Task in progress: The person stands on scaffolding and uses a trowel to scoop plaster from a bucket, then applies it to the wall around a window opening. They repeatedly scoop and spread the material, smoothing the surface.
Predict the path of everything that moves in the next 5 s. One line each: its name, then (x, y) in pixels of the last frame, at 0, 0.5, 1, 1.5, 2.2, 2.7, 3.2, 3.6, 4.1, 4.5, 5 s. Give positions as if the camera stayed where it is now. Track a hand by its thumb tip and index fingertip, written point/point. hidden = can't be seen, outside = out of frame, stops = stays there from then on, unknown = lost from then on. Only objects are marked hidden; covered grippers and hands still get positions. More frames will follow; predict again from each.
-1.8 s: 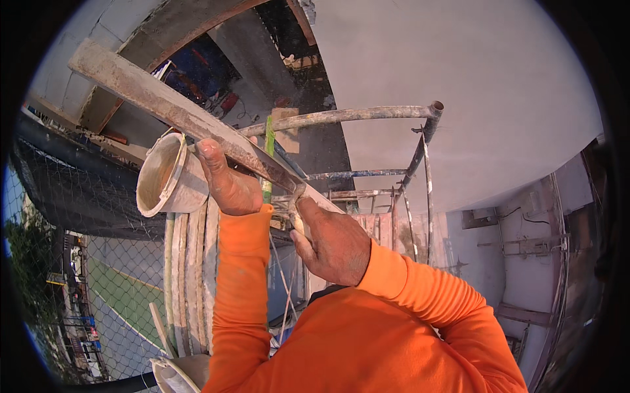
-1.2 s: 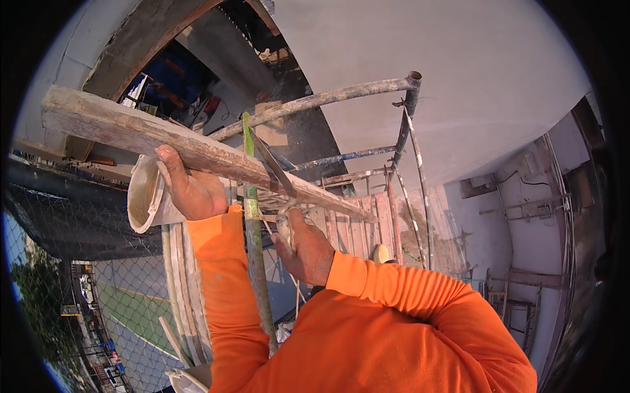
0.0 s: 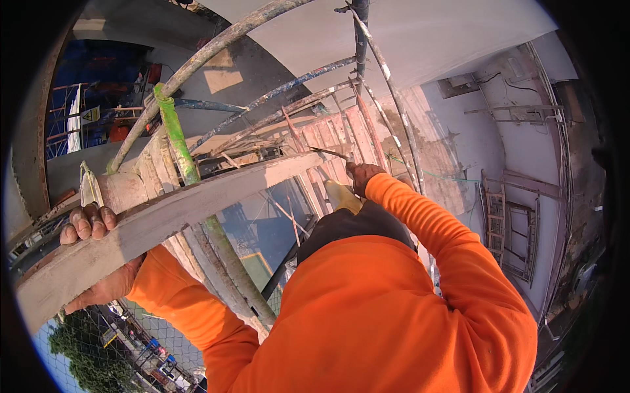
long plaster-stained straightedge: (192, 204) (88, 196) hidden (23, 196) (52, 160) (201, 159) (204, 178) (197, 171) (120, 38) outside outside
wooden-handled steel trowel: (343, 158) (128, 152) hidden (106, 151) (104, 139) (322, 152) (351, 152) (346, 164) (368, 151) (395, 143) (392, 150)
left hand: (71, 319)/(66, 236) (53, 265)/(49, 198) (46, 207)/(69, 102) (40, 207)/(68, 101) (44, 184)/(75, 115) (50, 247)/(68, 168) (55, 253)/(71, 205) (71, 188)/(84, 220) (158, 12)/(112, 45) outside outside
right hand: (353, 179)/(351, 169) (196, 200)/(176, 174) unknown

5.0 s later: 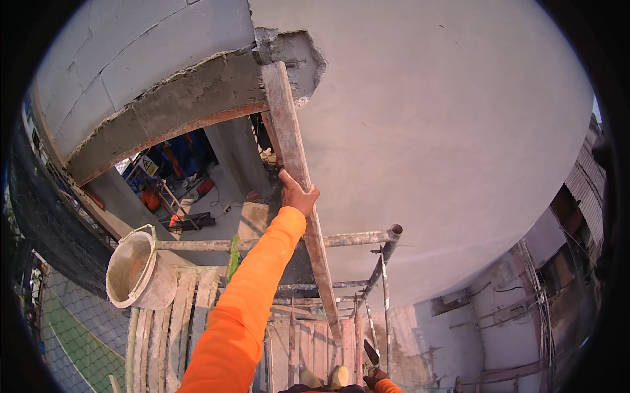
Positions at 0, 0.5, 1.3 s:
long plaster-stained straightedge: (303, 192) (306, 213) (283, 216)
wooden-handled steel trowel: (372, 359) (376, 363) (247, 278)
left hand: (315, 188)/(282, 170) (315, 191)/(288, 176) (228, 341)/(211, 333)
right hand: (361, 375)/(372, 369) (366, 382)/(377, 379) (274, 316)/(267, 293)

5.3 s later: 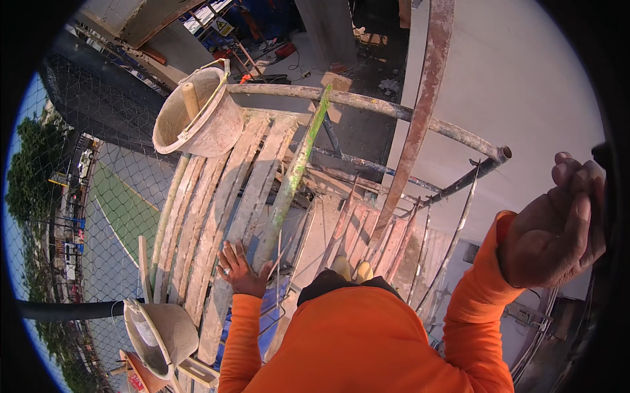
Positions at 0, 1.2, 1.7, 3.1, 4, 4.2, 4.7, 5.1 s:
long plaster-stained straightedge: (421, 118) (421, 118) (421, 118) (421, 118) (421, 118) (421, 118) (418, 137) (407, 144)
right hand: (593, 212)/(601, 179) outside/(185, 373) outside/(169, 386) (383, 251)/(385, 244) (417, 182)/(428, 169) (427, 96)/(461, 87) (428, 85)/(457, 80) (424, 102)/(454, 84)

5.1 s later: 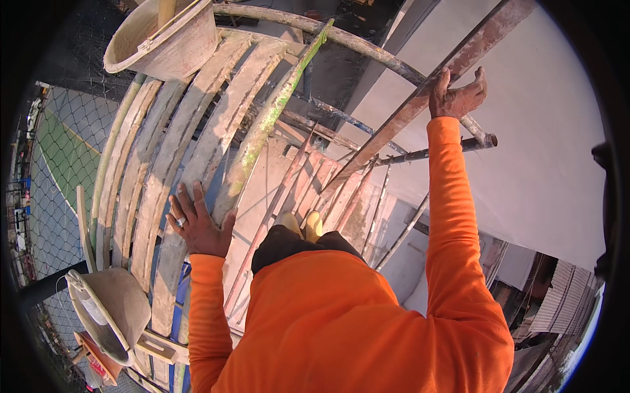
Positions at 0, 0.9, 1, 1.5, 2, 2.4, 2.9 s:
long plaster-stained straightedge: (418, 103) (424, 95) (430, 93) (462, 54) stops
left hand: (234, 211)/(196, 183) (238, 212)/(198, 182) (238, 212)/(199, 182) (241, 211)/(202, 185) (193, 187)/(151, 195) (223, 211)/(178, 225) (227, 209)/(182, 214)
right hand: (433, 68)/(472, 65) (436, 66)/(464, 74) (435, 64)/(462, 74) (364, 46)/(380, 33) (296, 37)/(306, 26) (299, 45)/(307, 38) (308, 50)/(313, 41)

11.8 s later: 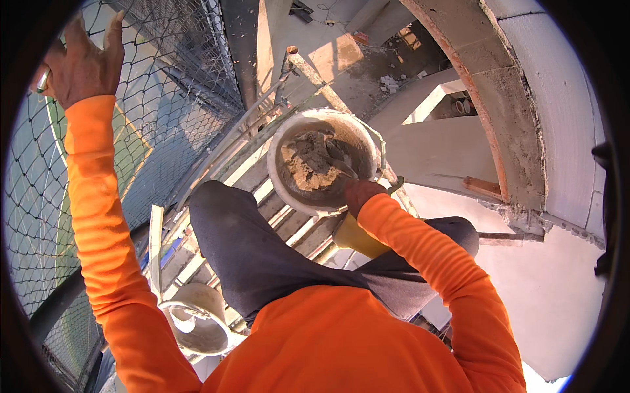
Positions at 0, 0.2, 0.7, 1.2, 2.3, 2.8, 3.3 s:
wooden-handled steel trowel: (346, 172) (344, 160) (328, 194) (353, 170) (325, 193) (347, 166) (337, 148)
plaster bucket with wire handle: (323, 163) (322, 163) (322, 166) (324, 163) (323, 161) (326, 160) (336, 150)
right hand: (351, 196)/(353, 198) (372, 181)/(374, 179) (310, 193)/(314, 201) (355, 165)/(352, 176) (311, 183)/(313, 191) (352, 164)/(348, 177) (333, 155)/(337, 152)

